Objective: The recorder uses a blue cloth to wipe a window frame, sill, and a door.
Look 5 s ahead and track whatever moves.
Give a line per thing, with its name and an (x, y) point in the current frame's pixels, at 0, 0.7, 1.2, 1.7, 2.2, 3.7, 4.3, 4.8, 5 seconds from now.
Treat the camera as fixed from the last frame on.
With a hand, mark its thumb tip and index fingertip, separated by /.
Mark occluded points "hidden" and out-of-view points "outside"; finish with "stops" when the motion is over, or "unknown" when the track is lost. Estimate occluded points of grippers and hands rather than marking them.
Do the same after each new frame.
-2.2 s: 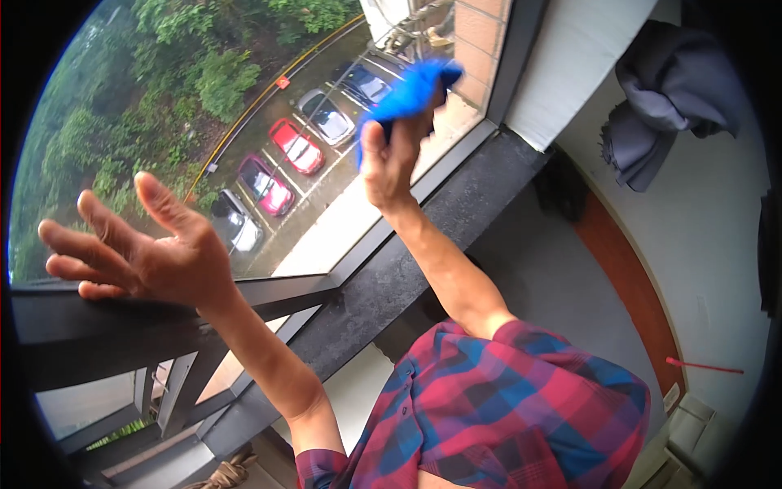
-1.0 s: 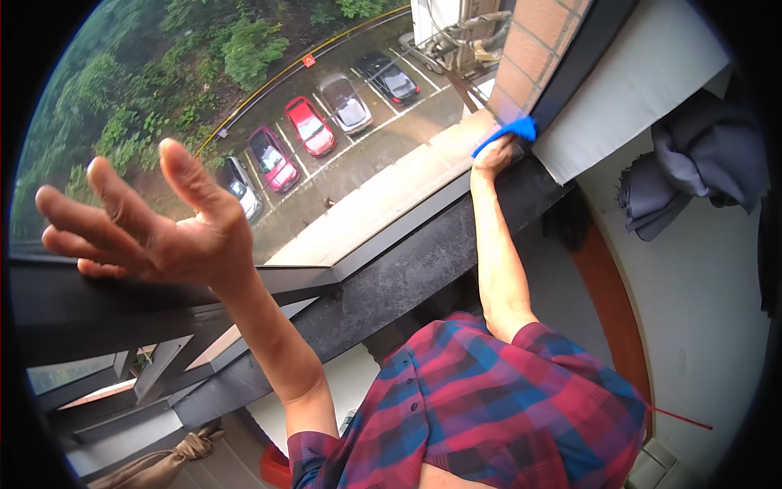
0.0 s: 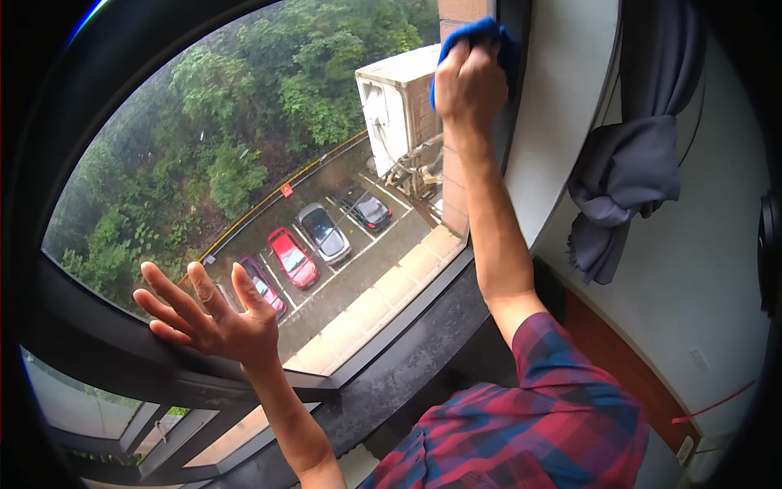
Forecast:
blue cloth: (477, 39) (225, 117) (289, 309) (318, 362) (334, 367) (406, 315) (438, 281) (359, 358) (395, 324)
left hand: (231, 266)/(193, 253) (233, 352)/(200, 350) (247, 286)/(179, 265) (350, 355)/(322, 359) (336, 381)/(333, 383) (404, 327)/(399, 321) (431, 296)/(428, 298) (354, 368)/(348, 365) (392, 330)/(387, 330)
right hand: (458, 47)/(469, 48) (182, 146)/(221, 55) (203, 322)/(168, 304) (338, 374)/(313, 376) (357, 382)/(332, 379) (416, 305)/(411, 308) (444, 280)/(441, 278) (372, 354)/(363, 353) (408, 317)/(399, 314)

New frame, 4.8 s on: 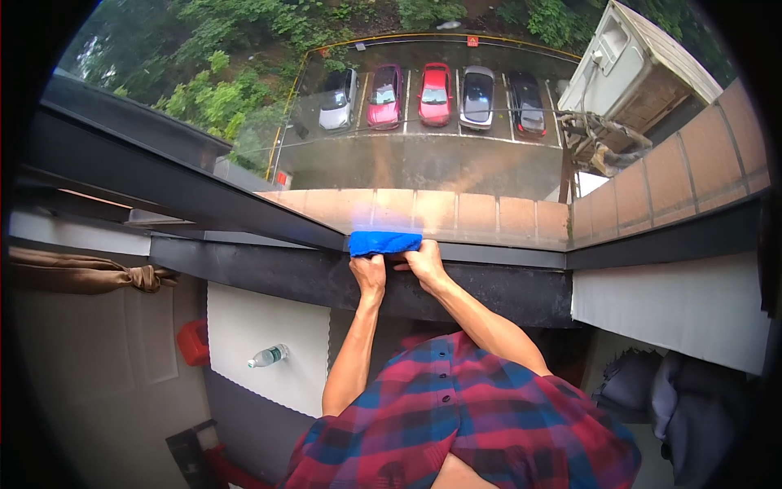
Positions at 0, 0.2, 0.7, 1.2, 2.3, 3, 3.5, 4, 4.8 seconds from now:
blue cloth: (385, 243) (443, 247) (552, 258) (505, 255) (521, 255) (619, 160) (523, 246) (582, 230) (603, 227)
left hand: (373, 247)/(372, 239) (434, 249)/(431, 245) (558, 266)/(555, 260) (490, 257)/(488, 256) (507, 261)/(508, 256) (598, 212)/(595, 202) (508, 246)/(508, 250) (567, 240)/(562, 238) (579, 242)/(582, 234)
right hand: (399, 251)/(393, 242) (458, 253)/(454, 243) (543, 261)/(554, 256) (496, 269)/(507, 255) (524, 264)/(531, 253) (632, 174)/(657, 187) (544, 252)/(552, 253) (575, 237)/(597, 230) (574, 233)/(606, 219)

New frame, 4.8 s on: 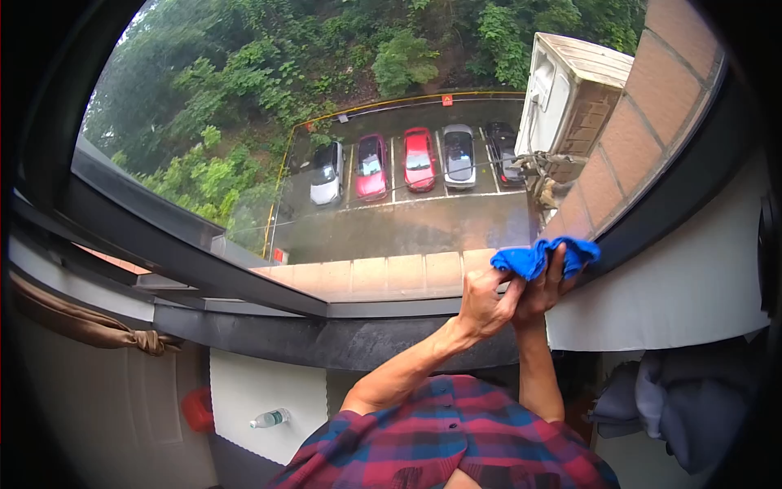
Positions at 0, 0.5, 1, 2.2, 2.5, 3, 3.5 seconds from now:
blue cloth: (542, 257) (390, 265) (495, 237) (329, 255) (288, 169) (248, 135) (194, 122)
left hand: (521, 276)/(524, 268) (359, 274)/(375, 263) (451, 261)/(468, 263) (311, 286)/(323, 265) (277, 287)/(284, 271) (310, 264)/(281, 246) (293, 262)/(260, 250)
right hand: (516, 268)/(541, 248) (389, 293)/(374, 280) (449, 268)/(459, 241) (314, 293)/(305, 278) (286, 221)/(268, 186) (238, 169)/(238, 92) (227, 127)/(190, 59)

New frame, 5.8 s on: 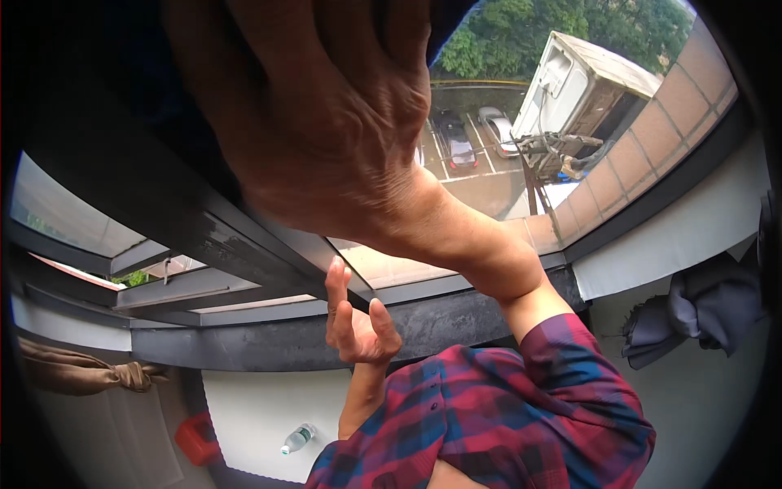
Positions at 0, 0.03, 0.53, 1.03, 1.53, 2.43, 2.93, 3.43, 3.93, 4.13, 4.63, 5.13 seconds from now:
blue cloth: (159, 79) (161, 80) (377, 266) (503, 245) (391, 217) (369, 330) (278, 342) (451, 313) (555, 274) (551, 267) (378, 380) (379, 324)
left hand: (370, 303)/(347, 295) (367, 306)/(343, 298) (369, 307)/(356, 293) (417, 310)/(397, 302) (433, 338)/(409, 334) (360, 359)/(355, 351) (295, 351)/(284, 342) (455, 341)/(450, 328) (432, 363)/(430, 354) (426, 366)/(419, 357) (384, 394)/(372, 388) (411, 372)/(402, 366)
right hand: (324, 7)/outside (289, 29)/outside (379, 289)/(354, 276) (502, 259)/(487, 253) (413, 253)/(385, 241) (367, 359)/(359, 330) (288, 367)/(270, 348) (443, 339)/(444, 312) (562, 280)/(564, 279) (535, 263)/(549, 253) (387, 374)/(377, 369) (374, 356)/(363, 335)

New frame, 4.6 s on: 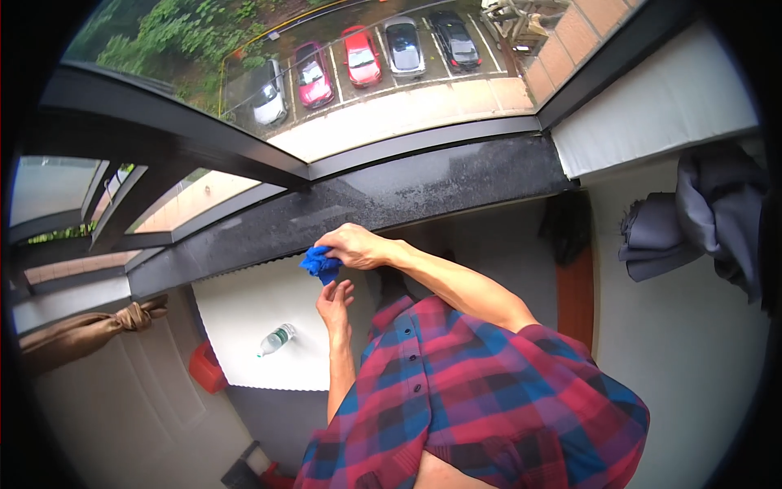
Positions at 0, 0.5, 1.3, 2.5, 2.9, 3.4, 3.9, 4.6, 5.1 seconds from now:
blue cloth: (320, 263) (324, 202) (543, 157) (561, 224) hidden hidden (691, 84) (641, 110) (703, 86)
left hand: (341, 282)/(333, 277) (363, 255)/(359, 249) (423, 253)/(418, 245) (436, 234)/(429, 225) (481, 184)/(480, 169) (486, 188)/(487, 176) stops
right hand: (329, 256)/(319, 251) (321, 238)/(308, 216) (528, 162)/(541, 151) (580, 212)/(571, 206) unknown

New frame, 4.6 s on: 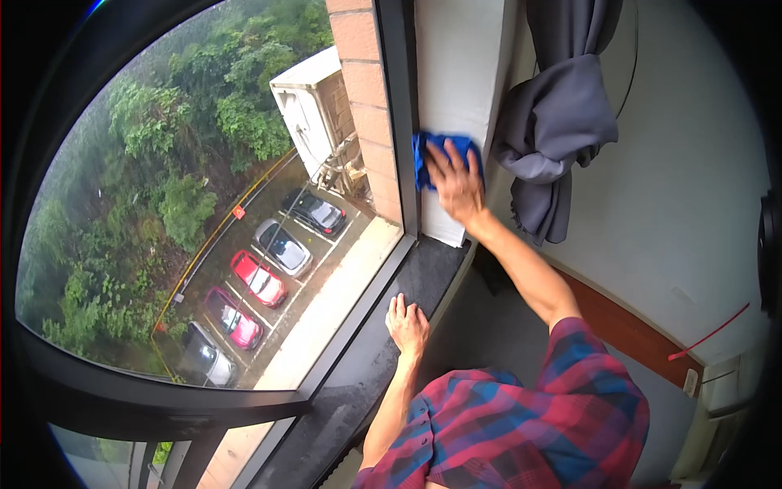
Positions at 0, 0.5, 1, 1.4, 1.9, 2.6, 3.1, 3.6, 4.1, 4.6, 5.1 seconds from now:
blue cloth: (445, 160) (452, 101) (442, 225) (444, 260) (344, 428) (302, 436) (300, 428) (291, 428) (295, 436) (285, 448) (272, 461)
left hand: (419, 309)/(415, 305) (416, 307)/(412, 304) (415, 310)/(411, 307) (407, 370)/(402, 368) (334, 437)/(332, 423) (280, 428)/(263, 423) (296, 443)/(287, 440) (298, 432)/(287, 424) (302, 427)/(294, 423) (288, 439)/(278, 435) (274, 455)/(264, 453)
right hand: (438, 180)/(427, 156) (432, 120)/(428, 82) (446, 246)/(431, 230) (450, 256)/(438, 252) (336, 418)/(323, 415) (359, 460)/(354, 452) (315, 427)/(296, 413) (315, 433)/(288, 419) (318, 433)/(296, 416) (306, 442)/(285, 430) (290, 455)/(265, 450)

